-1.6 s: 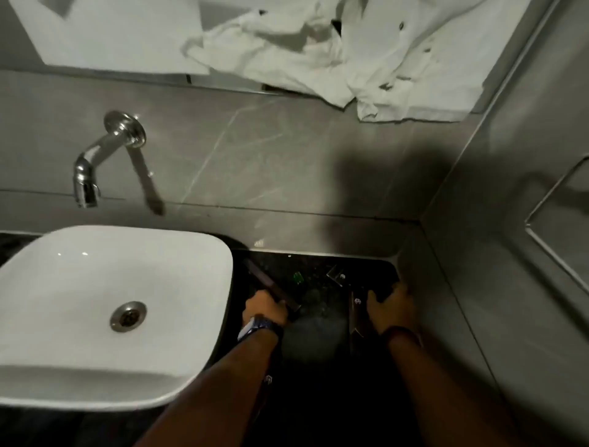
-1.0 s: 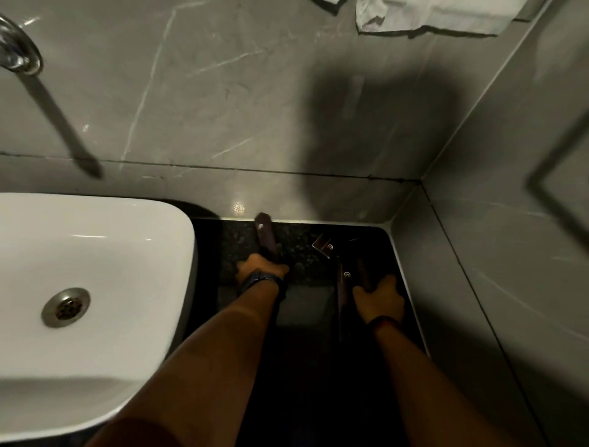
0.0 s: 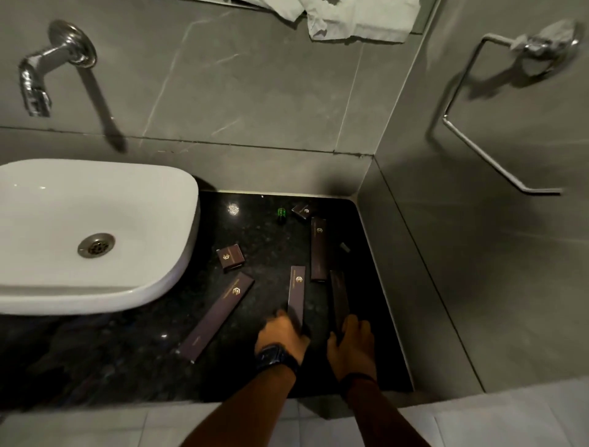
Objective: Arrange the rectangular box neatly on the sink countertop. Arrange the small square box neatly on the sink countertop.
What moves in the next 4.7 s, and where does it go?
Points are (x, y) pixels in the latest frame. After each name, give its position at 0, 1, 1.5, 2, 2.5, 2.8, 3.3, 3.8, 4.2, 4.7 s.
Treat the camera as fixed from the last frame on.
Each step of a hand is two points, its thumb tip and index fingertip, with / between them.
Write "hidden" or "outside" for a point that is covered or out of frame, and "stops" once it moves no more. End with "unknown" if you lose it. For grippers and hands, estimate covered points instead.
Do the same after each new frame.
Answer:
long brown rectangular box: (296, 297) (299, 317) stops
long brown rectangular box: (340, 302) (342, 312) (343, 317) stops
long brown rectangular box: (318, 249) (315, 237) (296, 233) (258, 309) (255, 327) stops
long brown rectangular box: (216, 316) (230, 304) (236, 298) (217, 312) hidden hidden hidden (201, 319) stops
small square brown box: (302, 211) (302, 211) (302, 211) (302, 211) (302, 211) (302, 211) (302, 211) (304, 217) (264, 251) (257, 254)
left hand: (308, 334)/(287, 321) (258, 250)/(252, 240) (246, 313)/(215, 287) (222, 340)/(197, 333) (227, 289)/(218, 267) (238, 260)/(214, 248) (250, 252)/(234, 241) (251, 253)/(241, 232) (240, 247)/(238, 232) (267, 217)/(254, 207)
right hand: (332, 342)/(344, 331) (303, 251)/(321, 239) (285, 254)/(301, 239) (237, 337)/(256, 306) (261, 275)/(277, 258) (322, 252)/(342, 237) (314, 232)/(325, 219) (303, 227)/(305, 214) (263, 260)/(264, 243) (321, 230)/(336, 225)

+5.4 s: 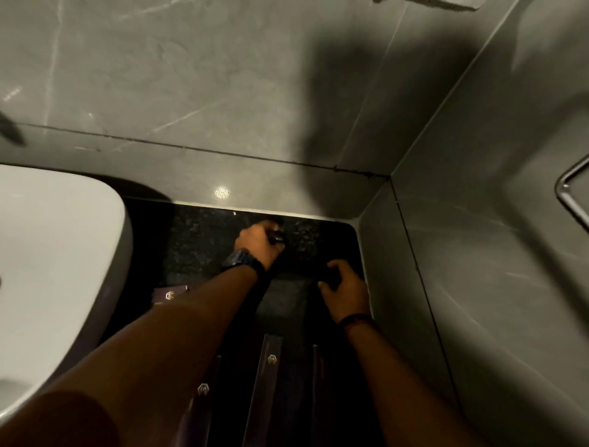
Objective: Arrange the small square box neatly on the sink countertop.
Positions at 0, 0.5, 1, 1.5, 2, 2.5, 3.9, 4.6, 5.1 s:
long brown rectangular box: (264, 392) (264, 392) (264, 392) (264, 392) (264, 392) (265, 387) outside stops
long brown rectangular box: (321, 394) (321, 394) (321, 394) (321, 394) (321, 394) (312, 407) (336, 425) stops
long brown rectangular box: (200, 407) (200, 407) (200, 407) (200, 407) (200, 407) (200, 407) (201, 405) (204, 440) (204, 440)
long brown rectangular box: (149, 355) (149, 355) (149, 355) (149, 355) (149, 355) (149, 355) (160, 378) (141, 430) outside
small square brown box: (215, 306) (215, 306) (215, 306) (215, 306) (215, 306) (215, 306) (215, 306) (211, 300) (219, 321)
tiny green bottle: (275, 237) (279, 278) (283, 290) (288, 292) (290, 296) (290, 296) (290, 296) hidden hidden
tiny dark-capped bottle: (331, 276) (325, 293) (324, 296) (320, 294) (314, 297) stops
left hand: (281, 246)/(277, 231) (281, 279)/(279, 276) (287, 292)/(283, 285) (297, 298)/(293, 292) (283, 331)/(261, 304) (262, 428)/(241, 412) outside (162, 319)/(169, 295) (174, 311)/(173, 286)
right hand: (322, 284)/(328, 267) (315, 299)/(320, 289) (314, 301)/(319, 292) (313, 301)/(316, 293) (330, 332)/(343, 313) (330, 441)/(326, 404) outside/(210, 396) (215, 344)/(193, 317) (199, 307)/(234, 286)

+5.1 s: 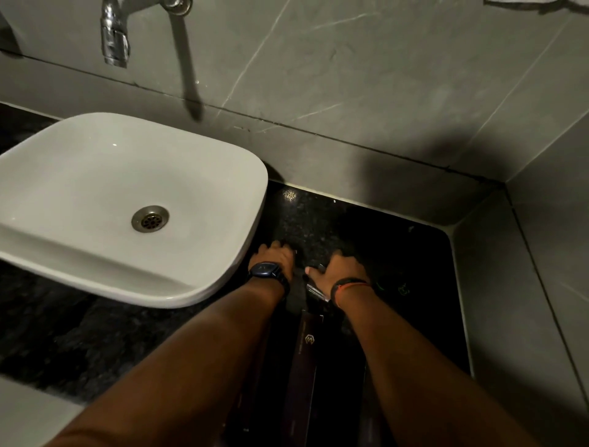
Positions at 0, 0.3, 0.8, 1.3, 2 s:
small square brown box: (317, 288) (316, 281) (317, 273) stops
left hand: (287, 266)/(286, 248) (289, 264)/(287, 247) (286, 263)/(286, 247) (284, 269)/(286, 237) (395, 279)/(392, 268)
right hand: (308, 268)/(335, 260) (313, 312)/(312, 266) (302, 304)/(322, 264) (305, 285)/(331, 249) (406, 287)/(413, 278)

